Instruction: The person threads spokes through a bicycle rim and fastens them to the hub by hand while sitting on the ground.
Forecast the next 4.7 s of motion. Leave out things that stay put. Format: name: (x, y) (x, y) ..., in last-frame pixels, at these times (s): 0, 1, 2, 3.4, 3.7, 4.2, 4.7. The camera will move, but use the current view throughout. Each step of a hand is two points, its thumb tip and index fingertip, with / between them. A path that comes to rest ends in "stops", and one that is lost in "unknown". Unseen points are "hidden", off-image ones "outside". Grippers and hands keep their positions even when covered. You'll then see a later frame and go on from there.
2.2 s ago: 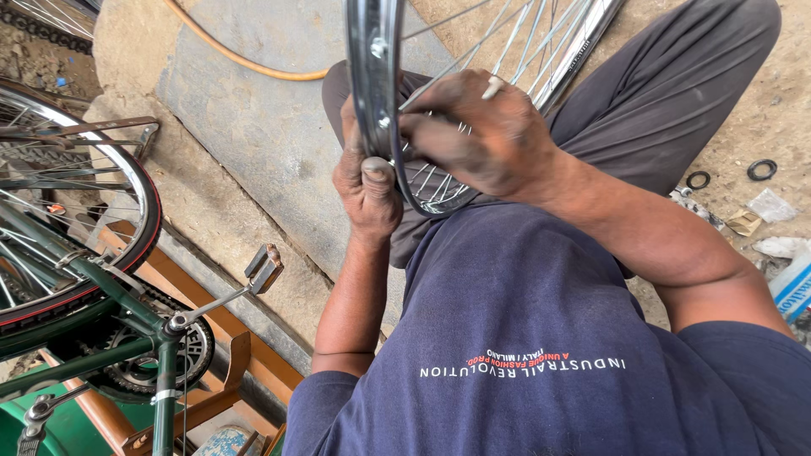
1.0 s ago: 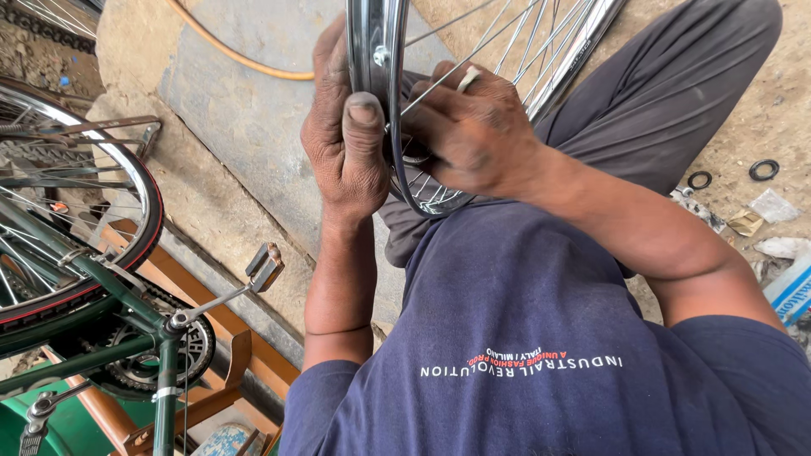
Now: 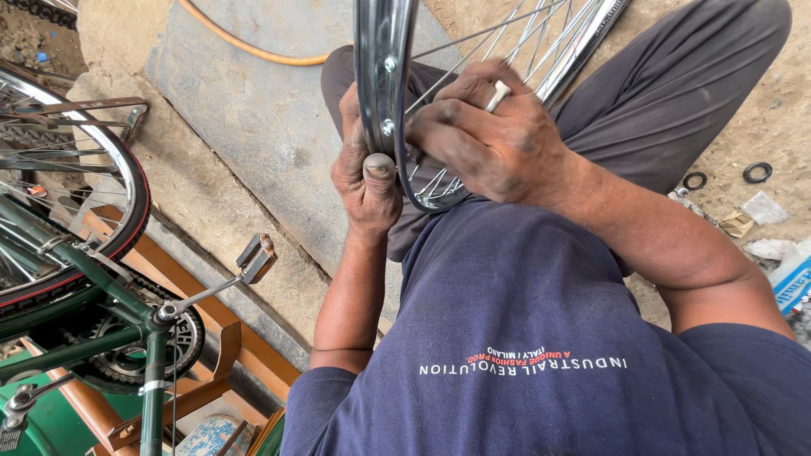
chrome spoked bicycle wheel: (450, 53) (465, 53) (466, 56) (456, 55) (446, 52) (448, 58) (486, 25)
round metal spoke key: (414, 149) hidden hidden (440, 133) (447, 120) (422, 148) (429, 141)
left hand: (382, 164)/(393, 105) (392, 173)/(411, 116) (399, 177)/(418, 124) (382, 135)/(387, 75) (382, 162)/(390, 100) (385, 174)/(398, 110) (395, 170)/(414, 117)
right hand: (413, 149)/(407, 131) (421, 138)/(414, 117) (412, 138)/(406, 111) (429, 180)/(447, 143) (442, 130)/(429, 98) (433, 194)/(424, 157) (437, 176)/(422, 152)

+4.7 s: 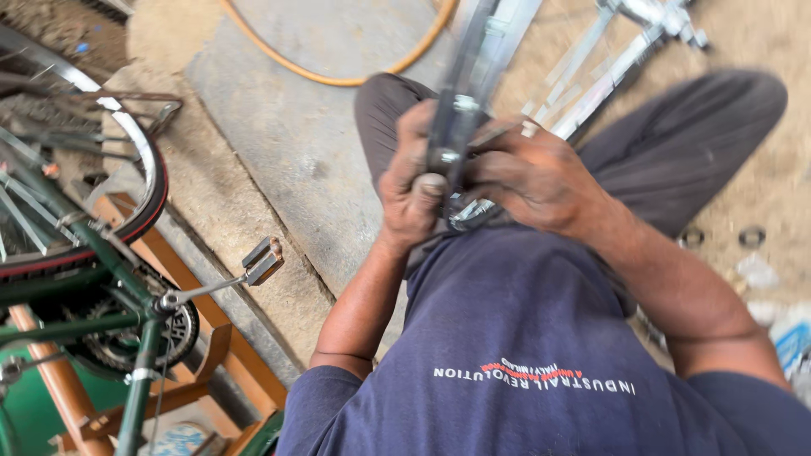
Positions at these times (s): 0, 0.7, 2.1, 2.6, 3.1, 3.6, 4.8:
chrome spoked bicycle wheel: (539, 70) (590, 33) (627, 32) (627, 35) (628, 31) (598, 53) (517, 76)
round metal spoke key: (470, 161) (485, 152) hidden hidden (509, 192) (520, 144) (498, 144)
left hand: (439, 182)/(460, 138) (455, 135)/(463, 84) (485, 130)/(513, 127) (508, 143)/(529, 134) (478, 130)/(518, 131) (466, 122)/(478, 33) (435, 184)/(443, 111)
right hand: (470, 195)/(462, 171) (472, 169)/(483, 108) (482, 146)/(492, 142) (484, 165)/(498, 143) (491, 181)/(492, 142) (497, 148)/(497, 132) (497, 156)/(494, 142)

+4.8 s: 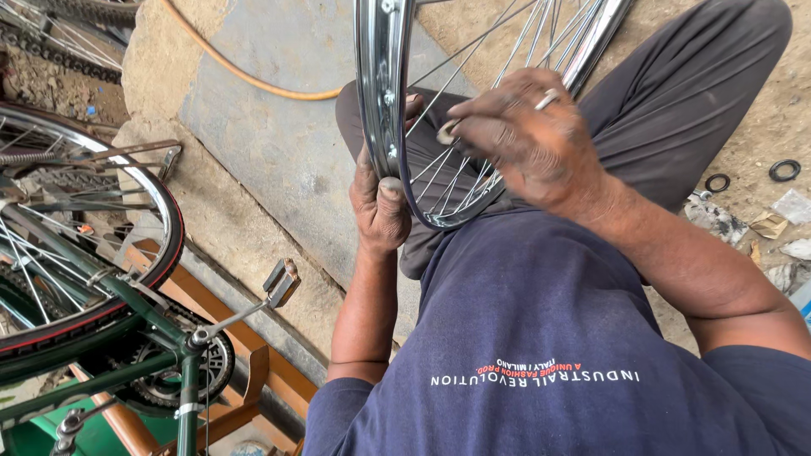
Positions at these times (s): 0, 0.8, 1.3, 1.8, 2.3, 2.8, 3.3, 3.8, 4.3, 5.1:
chrome spoked bicycle wheel: (456, 63) (468, 67) (469, 65) (481, 65) (475, 67) (467, 65) (459, 68) (449, 72) (445, 71) (460, 68)
round metal spoke key: (456, 134) hidden hidden hidden hidden (435, 174) (431, 172) (447, 150) (421, 169) (427, 179)
left hand: (395, 191)/(392, 113) (403, 193)/(404, 125) (403, 193)/(398, 124) (411, 202)/(409, 129) (410, 201)/(414, 130) (402, 197)/(397, 122) (386, 167)/(378, 101) (378, 163)/(382, 98) (371, 158)/(369, 93) (391, 166)/(390, 102)
right hand: (460, 146)/(450, 134) (423, 165)/(411, 136) (421, 168)/(413, 140) (425, 170)/(431, 153) (441, 171)/(434, 149) (454, 198)/(451, 184) (436, 200)/(420, 158) (459, 167)/(453, 143) (427, 215)/(427, 183) (424, 173)/(415, 151)

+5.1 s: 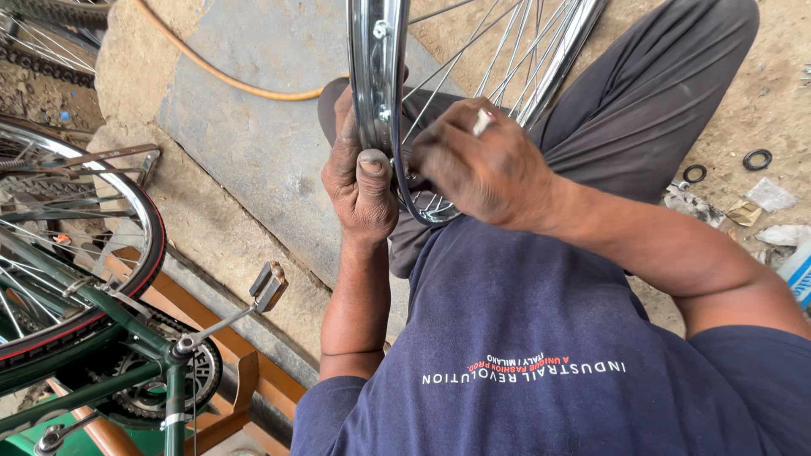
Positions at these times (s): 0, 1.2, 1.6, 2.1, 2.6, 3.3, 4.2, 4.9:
chrome spoked bicycle wheel: (446, 61) (444, 55) (446, 56) (436, 61) (423, 57) (421, 62) (418, 70) (427, 67)
round metal spoke key: (416, 175) (416, 153) (422, 144) (406, 150) (390, 151) (385, 161) (390, 169) (442, 126)
left hand: (378, 163)/(375, 97) (380, 174)/(384, 109) (380, 174)/(377, 111) (371, 180)/(379, 110) (353, 177)/(357, 107) (357, 176)/(359, 114) (342, 149)/(356, 87) (365, 179)/(358, 121)
right hand: (412, 169)/(403, 147) (405, 149)/(419, 135) (435, 193)/(427, 159) (430, 192)/(423, 158) (400, 182)/(390, 149) (374, 152)/(359, 127) (375, 167)/(377, 147) (425, 140)/(416, 126)

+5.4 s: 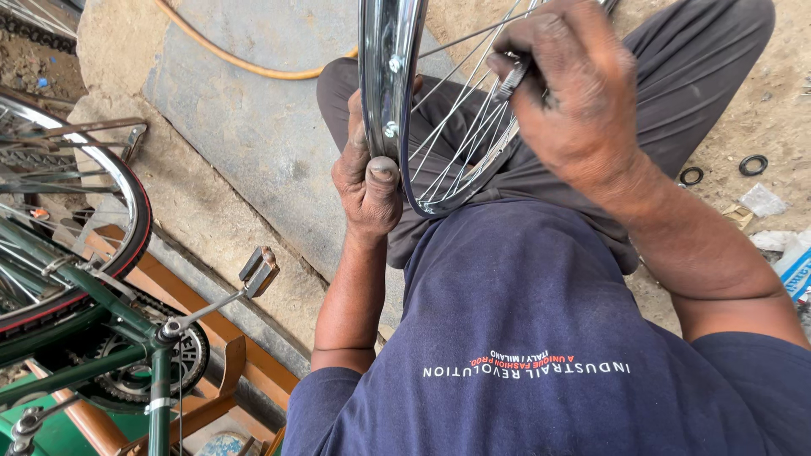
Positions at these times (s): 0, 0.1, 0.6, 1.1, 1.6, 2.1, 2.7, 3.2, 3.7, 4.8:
chrome spoked bicycle wheel: (450, 57) (457, 54) (467, 53) (474, 58) (468, 53) (461, 51) stops
round metal spoke key: (511, 81) (495, 85) (455, 110) (480, 109) (441, 131) (427, 140) (425, 146) (427, 146) (421, 148) (419, 156)
left hand: (389, 174)/(382, 119) (394, 173)/(389, 120) (402, 176)/(416, 117) (410, 176)/(427, 119) (401, 171)/(414, 114) (394, 170)/(402, 109) (391, 171)/(398, 108) (396, 170)/(405, 107) (384, 166)/(402, 99) (393, 171)/(399, 107)
right hand: (499, 59)/(507, 51) (497, 61)/(510, 60) (468, 121)/(451, 104) (474, 124)/(465, 107) (443, 144)/(428, 128) (428, 164)/(429, 148) (429, 146)/(413, 120) (437, 155)/(432, 144) (429, 151)/(425, 140) (401, 144)/(394, 107)

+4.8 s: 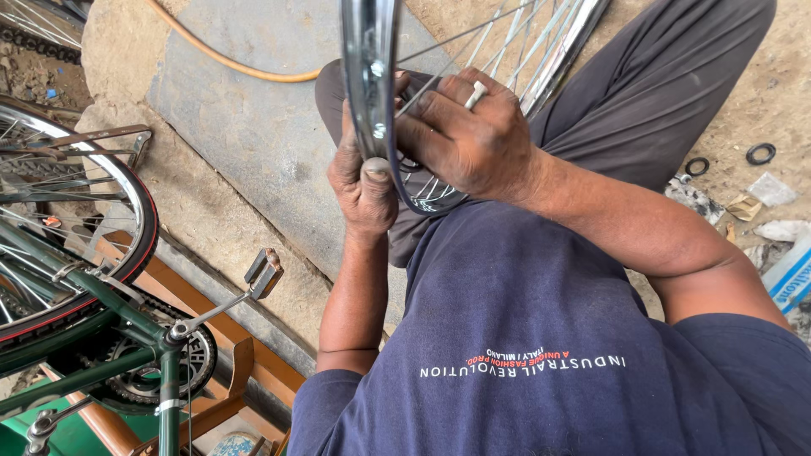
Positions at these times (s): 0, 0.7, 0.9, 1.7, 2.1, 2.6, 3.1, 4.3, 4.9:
chrome spoked bicycle wheel: (441, 53) (441, 55) (436, 55) (441, 58) (443, 51) (435, 49) (425, 45) (426, 53) (437, 49)
round metal spoke key: (408, 158) (414, 151) (410, 141) (409, 150) (420, 128) (410, 137) (383, 145) (393, 147) (400, 154)
left hand: (382, 174)/(385, 110) (381, 169)/(388, 103) (378, 169)/(384, 106) (364, 140)/(372, 61) (377, 169)/(386, 118) (370, 167)/(384, 102) (347, 159)/(359, 99) (357, 174)/(371, 98) (373, 179)/(381, 102)
right hand: (390, 146)/(380, 111) (420, 170)/(405, 119) (418, 182)/(421, 160) (410, 166)/(419, 162) (427, 138)/(414, 124) (416, 182)/(409, 151) (389, 162)/(365, 127) (382, 153)/(386, 143) (415, 171)/(386, 132)

